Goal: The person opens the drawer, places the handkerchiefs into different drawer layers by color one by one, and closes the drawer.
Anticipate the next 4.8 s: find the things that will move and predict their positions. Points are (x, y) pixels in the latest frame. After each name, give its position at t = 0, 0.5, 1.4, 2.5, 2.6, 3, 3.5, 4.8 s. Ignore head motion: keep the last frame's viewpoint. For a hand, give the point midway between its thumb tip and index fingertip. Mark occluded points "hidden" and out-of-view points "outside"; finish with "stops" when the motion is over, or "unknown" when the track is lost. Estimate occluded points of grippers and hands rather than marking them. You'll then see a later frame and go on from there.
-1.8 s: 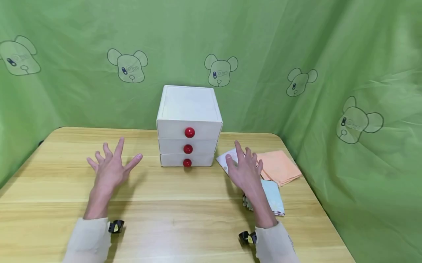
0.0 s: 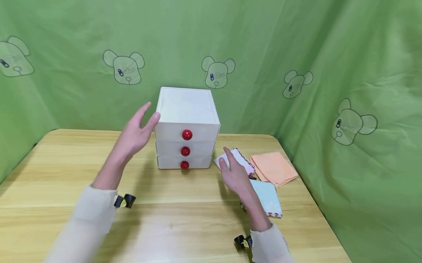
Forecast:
left hand: (165, 106) (171, 96) (172, 105) stops
right hand: (233, 151) (232, 153) (229, 153) (207, 141) (206, 141) (203, 138) (201, 137) (197, 133)

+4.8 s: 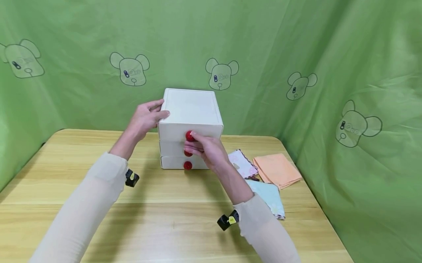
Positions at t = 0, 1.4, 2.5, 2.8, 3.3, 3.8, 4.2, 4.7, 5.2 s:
white drawer with red knob: (191, 134) (190, 148) (189, 156) stops
right hand: (200, 134) (199, 156) (198, 166) (198, 167) (198, 169) (199, 168) (199, 168) (200, 168) (204, 180)

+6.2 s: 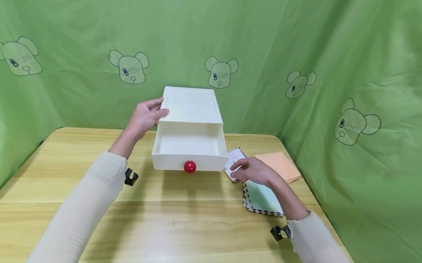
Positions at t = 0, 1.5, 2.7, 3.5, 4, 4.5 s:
right hand: (241, 172) (274, 184) stops

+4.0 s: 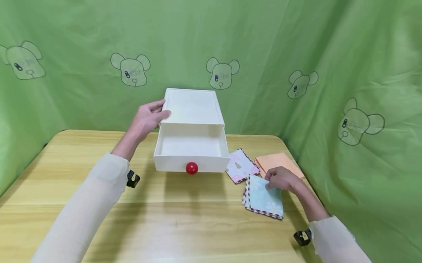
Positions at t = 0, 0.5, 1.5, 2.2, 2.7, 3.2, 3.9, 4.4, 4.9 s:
light blue handkerchief with striped trim: (264, 197) (264, 196) (264, 192) (265, 178) (263, 167) (258, 154) (253, 137) (249, 126) (239, 120)
right hand: (276, 184) (277, 184) (277, 178) (276, 165) (276, 154) (271, 140) (268, 124) (266, 114) (256, 107)

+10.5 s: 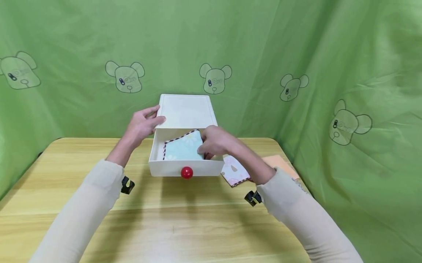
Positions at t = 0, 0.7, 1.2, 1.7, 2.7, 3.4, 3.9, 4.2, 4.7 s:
right hand: (210, 151) (209, 143) (207, 138) (205, 146) (211, 136) (219, 137) (222, 140) (224, 142) (227, 155)

